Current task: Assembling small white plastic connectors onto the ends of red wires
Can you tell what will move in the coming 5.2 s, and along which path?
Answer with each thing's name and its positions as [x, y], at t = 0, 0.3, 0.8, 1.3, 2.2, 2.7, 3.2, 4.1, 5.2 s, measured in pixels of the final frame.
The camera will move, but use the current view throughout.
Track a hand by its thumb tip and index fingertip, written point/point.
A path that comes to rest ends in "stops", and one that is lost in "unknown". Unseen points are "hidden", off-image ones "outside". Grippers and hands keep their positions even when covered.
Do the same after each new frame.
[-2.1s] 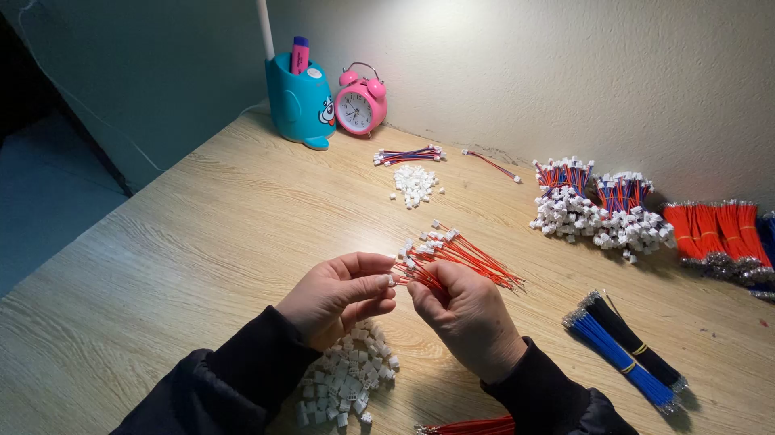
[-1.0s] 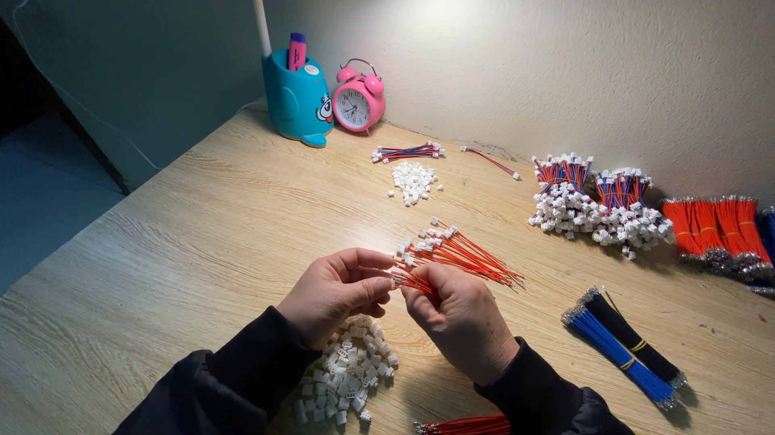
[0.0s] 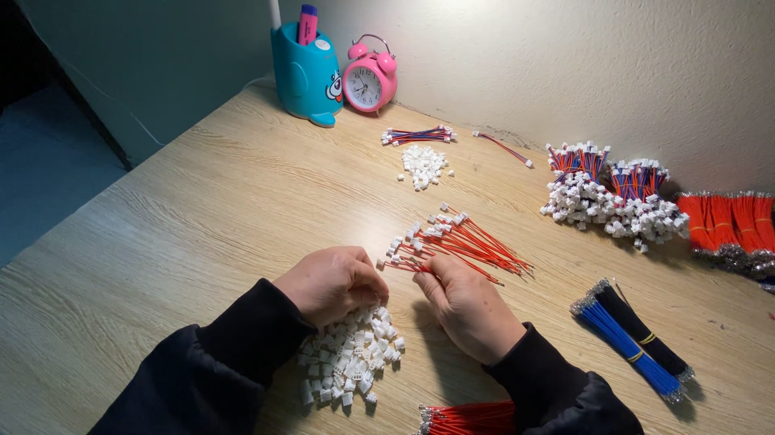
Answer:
small bunch of red wires: [420, 268] [411, 268] [415, 267] [436, 260] [431, 266] [428, 267] [442, 248] [411, 276] [442, 263]
small white plastic connector: hidden hidden hidden [400, 263] [397, 268] [405, 269] [384, 272] [385, 272] hidden
left hand: [380, 301]/[385, 301] [382, 282]/[385, 282] [400, 273]/[401, 268] [396, 261]/[408, 256] [398, 275]/[402, 261] [406, 273]/[407, 264] [376, 274]/[387, 258] [378, 322]/[379, 314] [401, 269]/[405, 261]
right hand: [418, 277]/[429, 292] [410, 280]/[413, 292] [408, 278]/[411, 291] [417, 269]/[421, 276] [415, 274]/[425, 287] [411, 275]/[418, 290] [433, 255]/[423, 247] [406, 286]/[415, 303] [418, 269]/[418, 274]

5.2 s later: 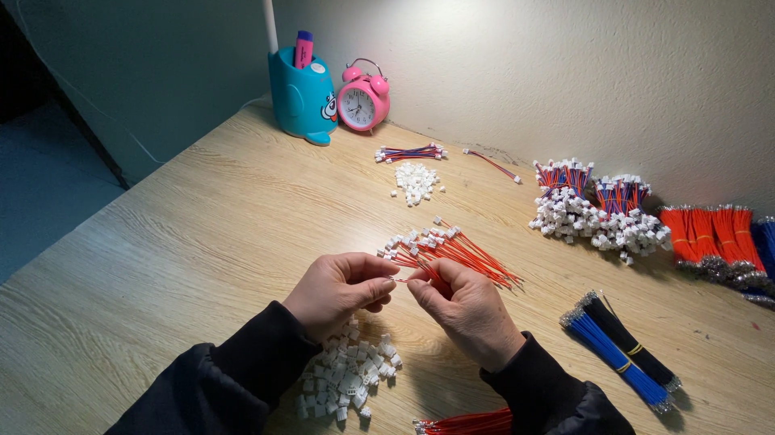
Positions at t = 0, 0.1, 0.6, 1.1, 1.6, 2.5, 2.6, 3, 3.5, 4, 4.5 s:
small bunch of red wires: [434, 277] [434, 276] [432, 278] [430, 279] [436, 277] [424, 280] [423, 280] [449, 252] [414, 280] stops
left hand: [394, 283]/[398, 275] [394, 285]/[391, 272] [394, 286]/[398, 280] [394, 285]/[393, 283] [392, 280]/[394, 269] [395, 284]/[397, 275] [396, 282]/[399, 276] [389, 277]/[394, 263] [374, 323]/[371, 316] [399, 288]/[402, 287] [399, 288]/[399, 285]
right hand: [410, 283]/[410, 288] [412, 283]/[413, 286] [410, 283]/[409, 284] [407, 284]/[408, 289] [413, 281]/[417, 288] [408, 286]/[416, 298] [409, 286]/[414, 296] [446, 246]/[433, 248] [412, 289]/[420, 298] [405, 293]/[406, 300] [405, 290]/[413, 298]

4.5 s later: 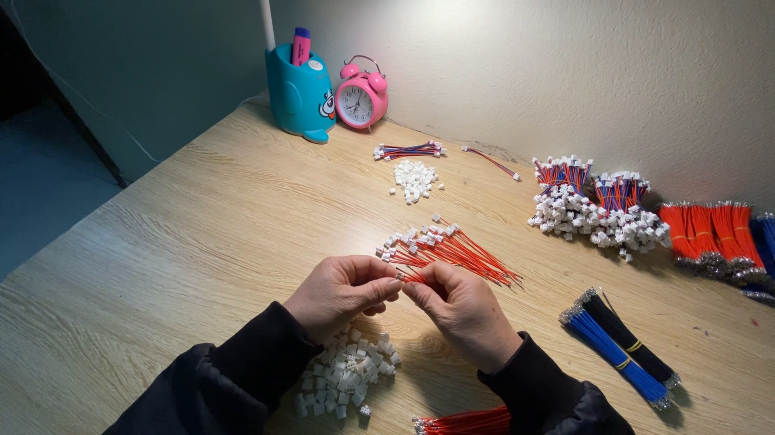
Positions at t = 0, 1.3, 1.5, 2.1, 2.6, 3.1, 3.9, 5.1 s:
small bunch of red wires: [413, 278] [432, 279] [432, 279] [421, 279] [439, 251] [402, 283] [403, 283] [417, 272]
small white plastic connector: [397, 278] [394, 281] [395, 281] [402, 281] [379, 275] [384, 276] hidden hidden
left hand: [398, 286]/[399, 283] [395, 285]/[400, 274] [395, 285]/[401, 273] [402, 286]/[404, 276] [376, 281]/[380, 259] [361, 318]/[354, 311] [365, 294]/[361, 291] [384, 274]/[397, 268]
right hand: [404, 288]/[412, 296] [411, 283]/[420, 294] [411, 285]/[419, 295] [408, 286]/[417, 297] [439, 259]/[429, 250] [404, 295]/[407, 307] [404, 295]/[407, 302] [410, 283]/[410, 292]

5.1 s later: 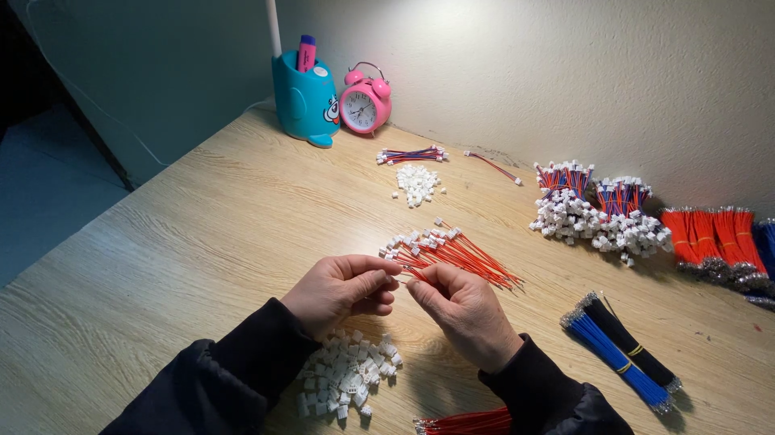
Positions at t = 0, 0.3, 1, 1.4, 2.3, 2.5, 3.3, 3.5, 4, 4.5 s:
small bunch of red wires: [418, 274] [415, 276] [423, 281] [422, 281] [441, 252] [429, 259] [406, 286] [420, 278] stops
left hand: [385, 276]/[398, 270] [389, 285]/[396, 270] [395, 288]/[397, 277] [395, 288]/[396, 276] [390, 343]/[396, 332] [392, 347]/[399, 338] [400, 284]/[402, 286] [399, 286]/[402, 286] [395, 285]/[396, 272] [398, 294]/[399, 278]
right hand: [410, 285]/[411, 294] [405, 286]/[413, 303] [408, 286]/[433, 307] [406, 287]/[425, 308] [439, 261]/[430, 274] [427, 265]/[422, 280] [403, 296]/[408, 310] [408, 288]/[412, 294] [413, 284]/[418, 295] [411, 288]/[437, 308]

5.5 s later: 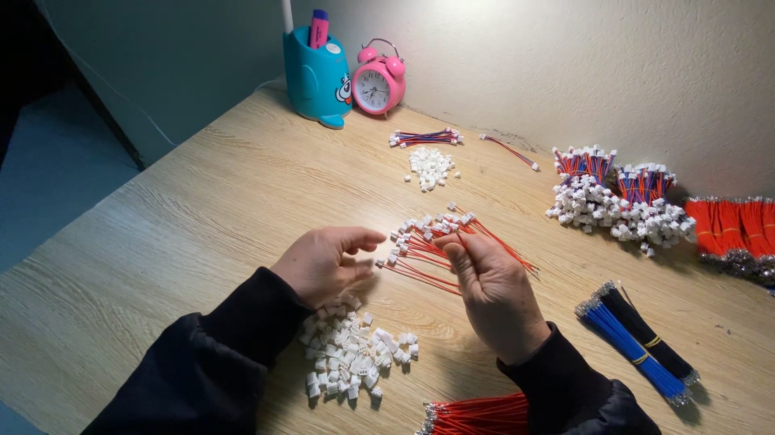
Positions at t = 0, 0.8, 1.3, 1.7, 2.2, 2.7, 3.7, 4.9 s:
small bunch of red wires: [460, 243] [414, 267] [417, 268] [419, 264] [419, 261] [421, 262] [419, 258] [414, 261]
left hand: [374, 271]/[386, 239] [406, 275]/[408, 270] [408, 271]/[413, 267] [400, 263]/[409, 253] [401, 259]/[406, 251] [403, 257]/[408, 265] [411, 260]/[412, 261] [395, 255]/[405, 257]
right hand: [451, 243]/[435, 242] [418, 277]/[419, 284] [420, 272]/[423, 278] [419, 272]/[422, 276] [422, 271]/[425, 278] [422, 273]/[425, 279] [423, 266]/[415, 263] [423, 273]/[412, 265]

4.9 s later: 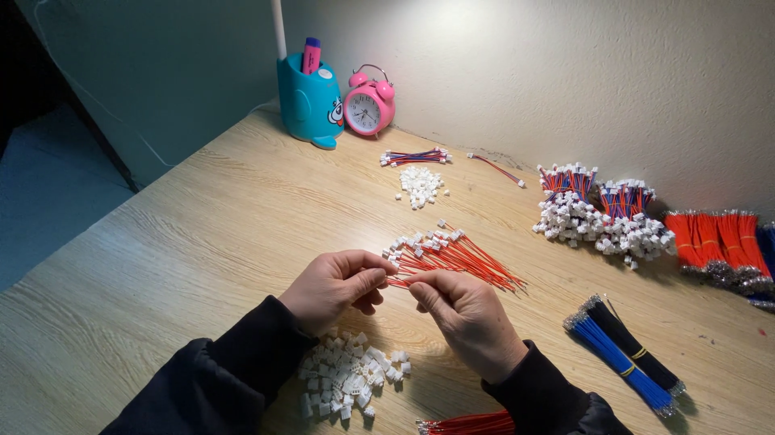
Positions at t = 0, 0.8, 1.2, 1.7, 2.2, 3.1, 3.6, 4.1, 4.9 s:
small bunch of red wires: [404, 278] [407, 280] [409, 284] [410, 286] [410, 286] [411, 286] [408, 281] [422, 299] [464, 295]
small white plastic connector: hidden [391, 276] [396, 281] [399, 286] [399, 286] [400, 286] [401, 281] [397, 286] [429, 273]
left hand: [386, 272]/[396, 274] [389, 269]/[394, 274] [393, 284]/[397, 273] [396, 290]/[399, 278] [399, 287]/[400, 279] [400, 287]/[401, 280] [400, 282]/[404, 275] [382, 278]/[381, 265] [417, 291]/[425, 281]
right hand: [413, 290]/[402, 282] [411, 289]/[411, 296] [414, 290]/[416, 300] [418, 293]/[424, 305] [421, 294]/[422, 303] [418, 293]/[423, 305] [409, 288]/[415, 300] [433, 307]/[433, 297] [456, 422]/[459, 413]

